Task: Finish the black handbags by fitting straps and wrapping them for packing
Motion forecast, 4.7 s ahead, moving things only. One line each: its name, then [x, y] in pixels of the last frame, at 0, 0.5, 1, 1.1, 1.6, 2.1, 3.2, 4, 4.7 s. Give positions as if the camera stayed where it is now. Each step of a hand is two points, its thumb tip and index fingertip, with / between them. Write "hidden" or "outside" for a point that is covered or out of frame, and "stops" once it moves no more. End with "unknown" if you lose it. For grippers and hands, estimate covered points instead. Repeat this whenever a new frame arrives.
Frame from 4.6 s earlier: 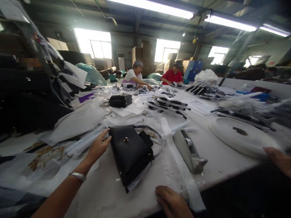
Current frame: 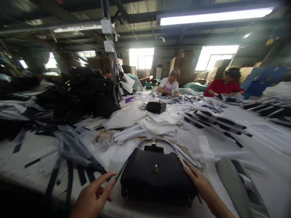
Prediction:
black handbag with gold clasp and wrapped handle: [157, 174] [156, 176] [155, 171] [157, 181] [163, 194] [160, 167] [159, 186] [167, 166] [163, 188]
left hand: [115, 179]/[115, 173] [156, 157]/[153, 156] [165, 190]/[158, 195] [167, 182]/[168, 187] [188, 192]/[185, 176] [179, 184]/[175, 173] [183, 183]/[182, 184] unknown
right hand: [185, 165]/[183, 158] [169, 142]/[171, 146] [193, 151]/[187, 151] [194, 158]/[190, 157] [207, 171]/[199, 171] [195, 185]/[198, 165] [195, 183]/[188, 173] [199, 186]/[193, 186] [198, 181]/[190, 172]

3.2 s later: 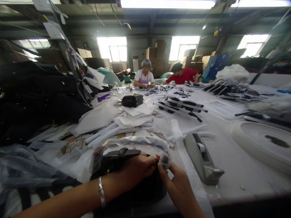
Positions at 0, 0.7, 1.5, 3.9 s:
black handbag with gold clasp and wrapped handle: [130, 179] [135, 158] [132, 179] [129, 180]
right hand: [159, 164]/[155, 157] [162, 166]/[158, 167] [161, 162]/[157, 156] [158, 169]/[155, 156]

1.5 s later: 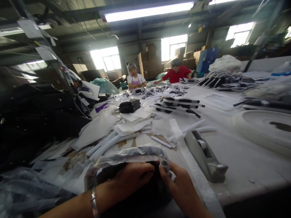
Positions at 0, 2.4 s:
left hand: [150, 174]/[154, 178] [138, 173]/[150, 173]
right hand: [160, 166]/[156, 160] [158, 174]/[155, 161]

